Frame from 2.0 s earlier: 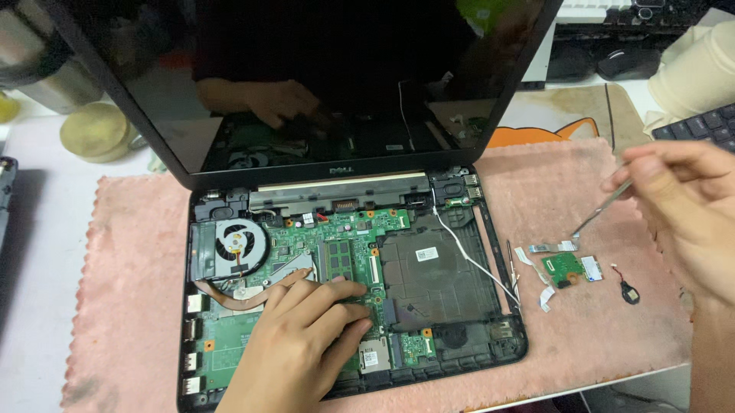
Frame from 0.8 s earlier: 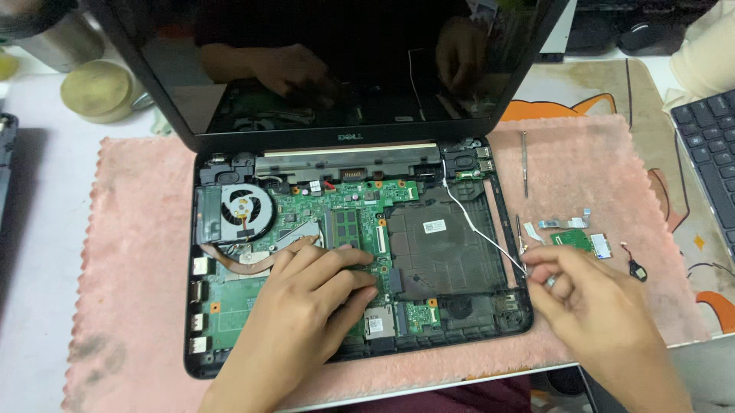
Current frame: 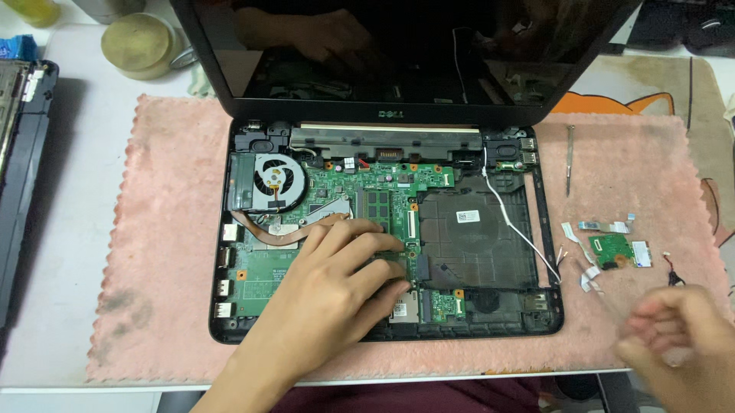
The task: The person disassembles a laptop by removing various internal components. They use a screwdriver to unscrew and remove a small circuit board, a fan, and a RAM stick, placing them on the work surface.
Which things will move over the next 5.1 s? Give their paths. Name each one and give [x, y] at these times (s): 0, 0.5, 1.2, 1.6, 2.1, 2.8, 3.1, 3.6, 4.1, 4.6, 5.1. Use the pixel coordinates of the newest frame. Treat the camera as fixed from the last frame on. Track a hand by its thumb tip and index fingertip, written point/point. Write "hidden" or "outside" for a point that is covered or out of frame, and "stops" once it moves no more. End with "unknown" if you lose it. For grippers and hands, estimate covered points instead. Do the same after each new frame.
silver screwdriver with round swivel cap: [616, 312] [633, 299] [646, 361] [539, 321] [540, 321] [544, 328] [552, 330] [584, 334] [443, 320] [382, 236] [382, 250]
left hand: [407, 284]/[396, 277] [428, 284]/[414, 291] [406, 274]/[407, 308] [416, 282]/[411, 298] [409, 278]/[411, 311] [453, 270]/[446, 276] [453, 265]/[447, 250] [380, 251]/[372, 234] [201, 234]/[212, 221] [185, 240]/[197, 215] [199, 240]/[215, 228]
right hand: [622, 344]/[641, 309] [605, 298]/[609, 280] [638, 354]/[601, 351] [520, 329]/[519, 352] [527, 326]/[516, 347] [520, 335]/[521, 347] [522, 334]/[529, 344] [571, 331]/[531, 322] [489, 301]/[463, 294] [448, 218]/[440, 209] [433, 237]/[428, 226]

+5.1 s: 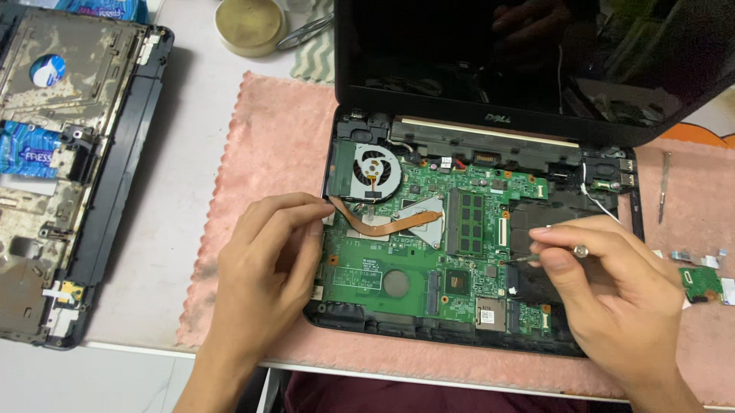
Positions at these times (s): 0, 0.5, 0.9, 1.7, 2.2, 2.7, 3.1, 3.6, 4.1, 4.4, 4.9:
silver screwdriver with round swivel cap: [546, 256] [546, 258] [563, 323] outside [703, 261] [653, 361] [583, 240] [555, 251] [552, 255] [549, 255] [546, 253]
white antenna cable: [605, 211] [605, 211] [605, 211] [686, 220] [675, 223] [630, 227] stops
right hand: [547, 248]/[539, 236] [536, 255]/[546, 244] [532, 324]/[539, 302] [704, 238]/[703, 228] [699, 277]/[701, 232] [644, 360]/[606, 360] [602, 232]/[568, 231] [565, 247]/[547, 244] [558, 253]/[544, 243] [542, 255]/[570, 230] [550, 253]/[570, 242]

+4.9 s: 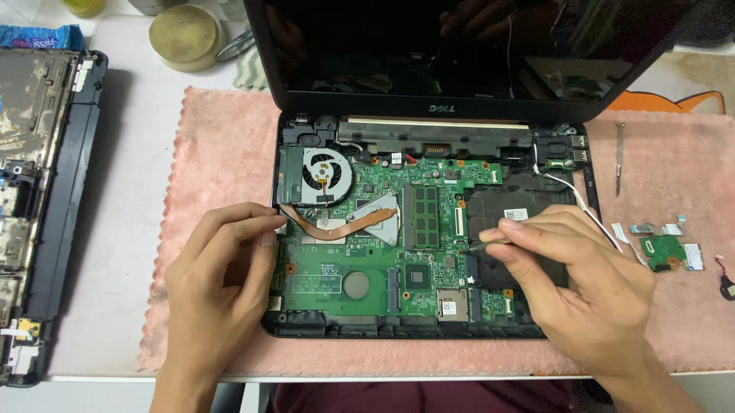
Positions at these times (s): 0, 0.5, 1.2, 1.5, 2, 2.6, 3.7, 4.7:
silver screwdriver with round swivel cap: [488, 243] [480, 240] [492, 231] [487, 234] [490, 244] [490, 243] [473, 237] [520, 141]
left hand: [266, 233]/[282, 226] [267, 232]/[283, 225] [291, 239]/[303, 220] [402, 259]/[404, 247] [466, 262]/[459, 248] [469, 260]/[461, 246] [461, 262]/[457, 251] [461, 244]/[452, 256]
right hand: [493, 242]/[508, 230] [476, 247]/[502, 230] [495, 241]/[490, 207] [482, 243]/[488, 222] [487, 249]/[495, 230] [498, 249]/[504, 219] [526, 242]/[505, 219] [520, 136]/[539, 119]

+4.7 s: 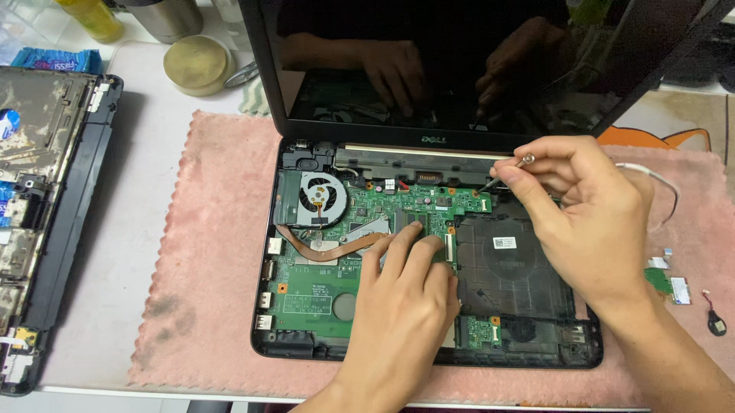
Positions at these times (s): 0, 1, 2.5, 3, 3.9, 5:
left hand: [448, 270]/[439, 281] [453, 280]/[443, 281] [454, 281]/[445, 280] [424, 270]/[418, 263] [423, 272]/[422, 264] [434, 271]/[426, 255]
right hand: [504, 169]/[522, 155] [495, 176]/[510, 167] [499, 162]/[502, 151] [512, 157]/[498, 140] [499, 163]/[495, 130] [521, 153]/[521, 124]

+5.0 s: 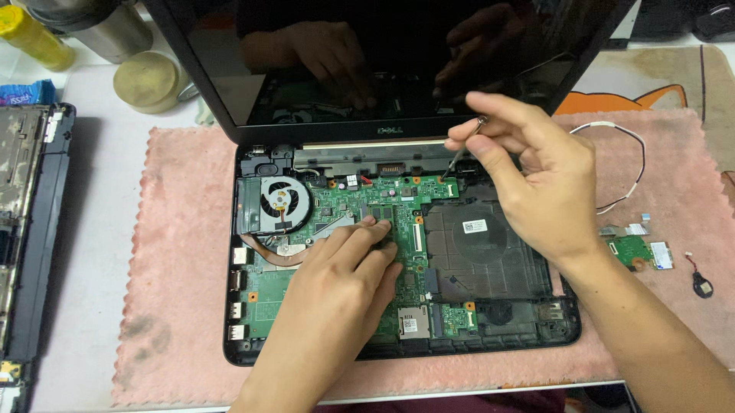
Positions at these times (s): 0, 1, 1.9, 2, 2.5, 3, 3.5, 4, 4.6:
silver screwdriver with round swivel cap: [463, 149] [483, 143] [459, 248] [453, 252] [443, 256] [424, 265] [417, 265] [419, 263] [445, 278]
left hand: [399, 265]/[391, 250] [423, 217]/[418, 197] [447, 164]/[443, 173] [450, 165]/[439, 169] [374, 251]/[345, 260] [377, 287]/[376, 284] [405, 280]/[394, 272] [413, 282]/[415, 272] [384, 280]/[407, 290]
right hand: [471, 136]/[467, 106] [490, 135]/[495, 80] [449, 261]/[452, 239] [444, 263]/[446, 241] [435, 268]/[434, 246] [431, 266]/[426, 251] [426, 272]/[430, 241] [438, 258]/[428, 243] [440, 284]/[447, 268]

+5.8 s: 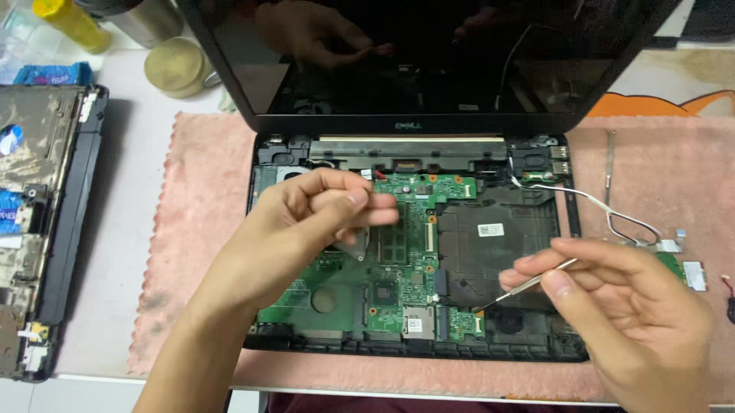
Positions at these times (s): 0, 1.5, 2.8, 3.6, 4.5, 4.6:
silver screwdriver with round swivel cap: [526, 285] [423, 282] [413, 159] [427, 223] hidden hidden
green RAM stick: [394, 239] [394, 239] [382, 234] [389, 230] [665, 221] [656, 226]
left hand: [361, 196]/[373, 200] [313, 221]/[330, 224] [388, 267]/[371, 230] [274, 201]/[288, 184] [316, 222]/[333, 176] [330, 229]/[352, 176]
right hand: [551, 283]/[556, 248] [400, 303]/[382, 271] [391, 196]/[387, 183] [420, 222]/[395, 222] [701, 227]/[656, 210] [685, 229]/[641, 215]

